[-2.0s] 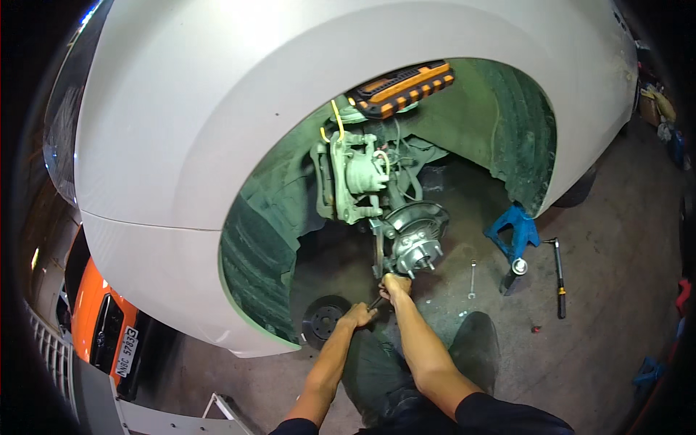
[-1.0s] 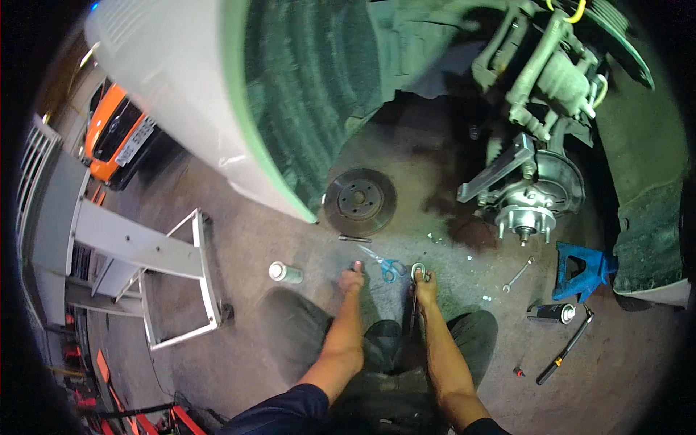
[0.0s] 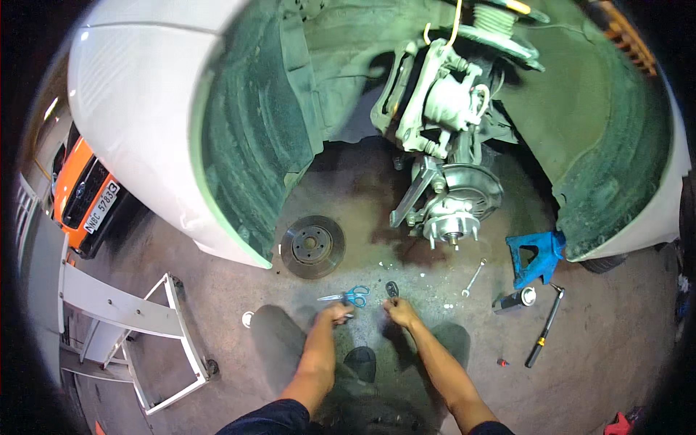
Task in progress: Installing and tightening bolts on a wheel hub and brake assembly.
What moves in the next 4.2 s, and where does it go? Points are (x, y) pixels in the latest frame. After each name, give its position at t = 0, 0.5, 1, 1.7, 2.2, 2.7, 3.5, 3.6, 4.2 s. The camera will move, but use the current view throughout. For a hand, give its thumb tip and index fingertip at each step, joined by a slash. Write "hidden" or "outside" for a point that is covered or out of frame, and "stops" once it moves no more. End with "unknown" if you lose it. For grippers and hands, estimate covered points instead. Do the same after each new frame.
torque wrench with yellow collar: (546, 326) (546, 326) (546, 326) (546, 326) (541, 324) (521, 355) (478, 370) (473, 369) (438, 336)
steel ratchet wrench: (394, 295) (397, 309) (400, 307) (402, 313) stops
socket extension bar: (391, 304) (415, 310) (411, 328) (377, 260) (378, 265) (396, 264) (407, 251) stops
left hand: (351, 304)/(341, 311) (366, 282)/(370, 296) (406, 294)/(400, 310) (398, 237)/(396, 249) (395, 241)/(390, 250) (404, 236)/(404, 246) (478, 338)/(489, 305) (471, 335)/(480, 303) (313, 310)/(310, 311)
right hand: (379, 300)/(384, 300) (403, 312)/(405, 300) (418, 335)/(419, 324) (500, 335)/(507, 333) (520, 356)/(521, 357) (492, 377)/(492, 379) (459, 428)/(463, 426) (460, 426)/(464, 423) (467, 393)/(471, 383)

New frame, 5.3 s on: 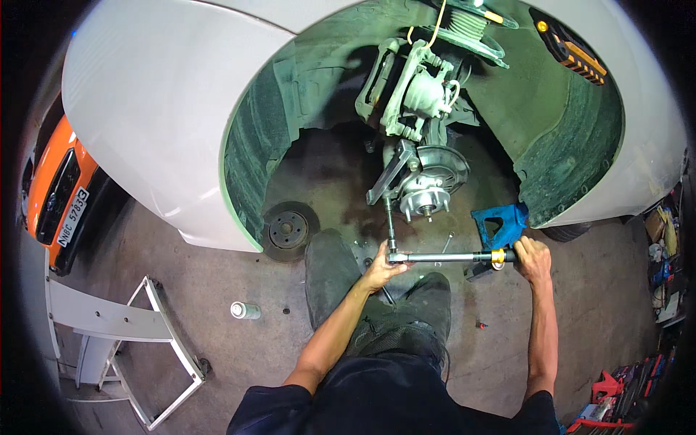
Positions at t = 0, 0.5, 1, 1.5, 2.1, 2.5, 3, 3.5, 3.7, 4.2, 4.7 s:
torque wrench with yellow collar: (451, 258) (449, 244) (451, 244) (452, 233) (451, 237) (458, 237) (455, 239) (456, 235) (454, 230) (456, 235) (464, 237)
socket extension bar: (390, 226) (391, 224) (391, 224) (390, 221) (390, 220) (393, 218) (389, 217) (388, 213) stops
left hand: (407, 267)/(397, 239) (405, 266)/(386, 233) (407, 265)/(391, 234) (407, 265)/(390, 228) (405, 266)/(403, 243) (407, 261)/(395, 227) (388, 224)/(397, 237) (385, 218)/(393, 233) (385, 219)/(394, 233) (388, 219)/(404, 232) (399, 217)/(412, 240)
right hand: (519, 252)/(521, 250) (506, 230)/(505, 221) (518, 225)/(517, 220) (522, 198)/(521, 194) (518, 205)/(519, 203) (521, 211)/(523, 208) (517, 227)/(519, 222) (520, 224)/(517, 218) (521, 218)/(514, 211) (517, 228)/(515, 215) (522, 230)/(522, 217)

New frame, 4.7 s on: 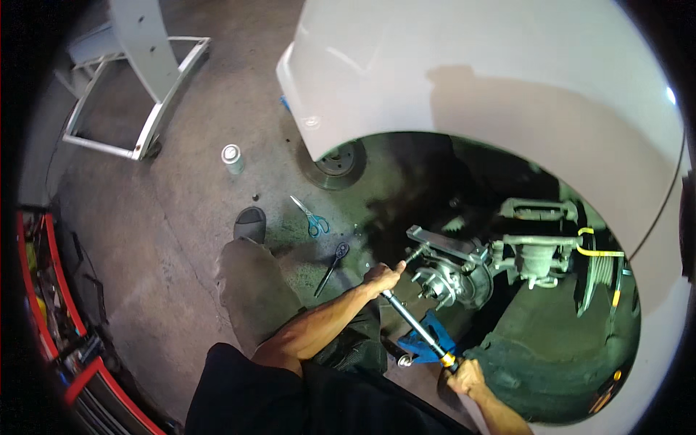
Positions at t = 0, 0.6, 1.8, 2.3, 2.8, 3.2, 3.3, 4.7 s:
torque wrench with yellow collar: (416, 327) (413, 328) (406, 316) (406, 314) (403, 316) (400, 314) (399, 312) (413, 319)
left hand: (405, 263)/(391, 284) (403, 262)/(389, 285) (401, 252)/(382, 264) (392, 253)/(385, 268) (397, 256)/(391, 273) stops
right hand: (447, 372)/(457, 366) (434, 364)/(443, 358) (423, 353)/(432, 346) (423, 351)/(428, 344) (419, 350)/(424, 348) (414, 347)/(419, 345) (412, 346)/(416, 343) (435, 360)/(442, 357)

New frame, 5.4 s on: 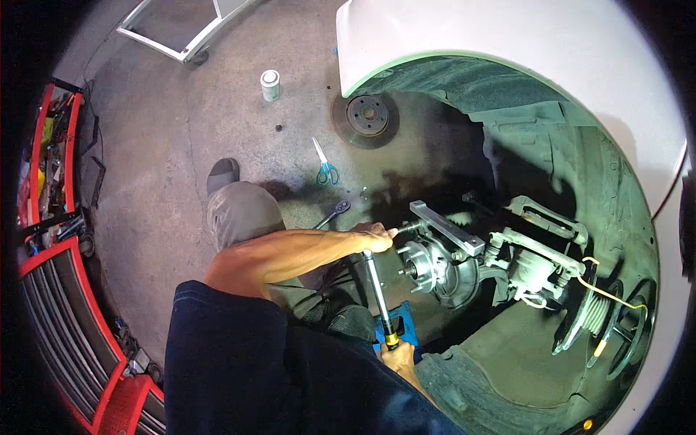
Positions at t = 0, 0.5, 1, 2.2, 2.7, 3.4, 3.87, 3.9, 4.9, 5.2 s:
torque wrench with yellow collar: (380, 296) (379, 294) (378, 294) (369, 322) (395, 320) (402, 323) (397, 325) (397, 325) (394, 314) (409, 336)
socket extension bar: (407, 228) (406, 226) (408, 227) (402, 249) (411, 254) (432, 252) (435, 258) stops
left hand: (396, 229)/(376, 242) (397, 229)/(378, 237) (397, 230)/(377, 240) (385, 253)/(379, 262) (419, 254)/(413, 256) (422, 245)/(422, 258) (419, 258)/(416, 272) (421, 260)/(417, 272) (428, 265)/(420, 275) (427, 258)/(423, 275)
right hand: (384, 343)/(391, 344) (383, 340)/(390, 341) (381, 338)/(387, 340) (375, 366)/(383, 358) (393, 367)/(400, 361) (403, 375)/(411, 370) (397, 372)/(405, 369) (397, 371)/(403, 368) (384, 347)/(389, 346) (409, 391)/(419, 387)

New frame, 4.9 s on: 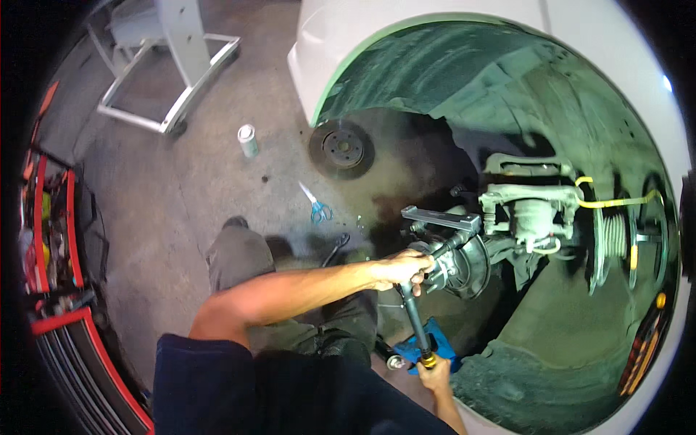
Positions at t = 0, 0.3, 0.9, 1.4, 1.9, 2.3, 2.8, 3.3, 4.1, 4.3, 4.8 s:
torque wrench with yellow collar: (418, 324) (437, 339) (438, 337) (448, 342) (447, 345) (443, 343) (436, 342) (434, 339) (439, 341) (441, 347) (445, 355)
left hand: (433, 260)/(429, 273) (431, 255)/(433, 273) (434, 253)/(432, 271) (441, 259)/(436, 273) (433, 264)/(422, 279) (433, 262)/(416, 273) (427, 256)/(404, 269) (428, 255)/(406, 267) (432, 254)/(409, 261) stops
right hand: (419, 364)/(424, 361) (455, 396)/(465, 389) (461, 396)/(472, 391) (474, 404)/(488, 397) (470, 398)/(478, 396) (463, 393)/(473, 389) (460, 391)/(469, 385) (456, 388)/(464, 382) (454, 384)/(461, 380) (452, 383)/(458, 380) (449, 380)/(455, 377)

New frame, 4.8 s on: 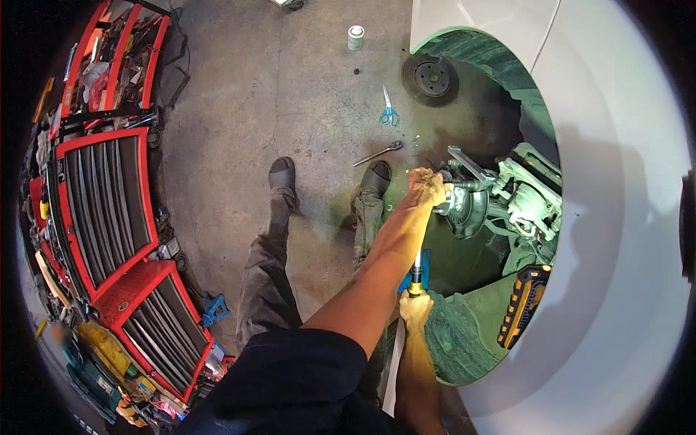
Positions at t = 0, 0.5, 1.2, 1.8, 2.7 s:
torque wrench with yellow collar: (416, 266) (412, 265) (404, 221) (410, 220) (413, 227)
socket extension bar: (459, 186) (457, 183) (433, 167) (436, 169) (442, 173)
left hand: (452, 186)/(432, 181) (452, 188)/(434, 186) (419, 170)/(413, 169) (426, 175)/(421, 169) (432, 167)/(420, 172)
right hand: (408, 290)/(414, 293) (407, 287)/(412, 291) (403, 274)/(412, 280) (408, 269)/(416, 274) (410, 269)/(417, 276)

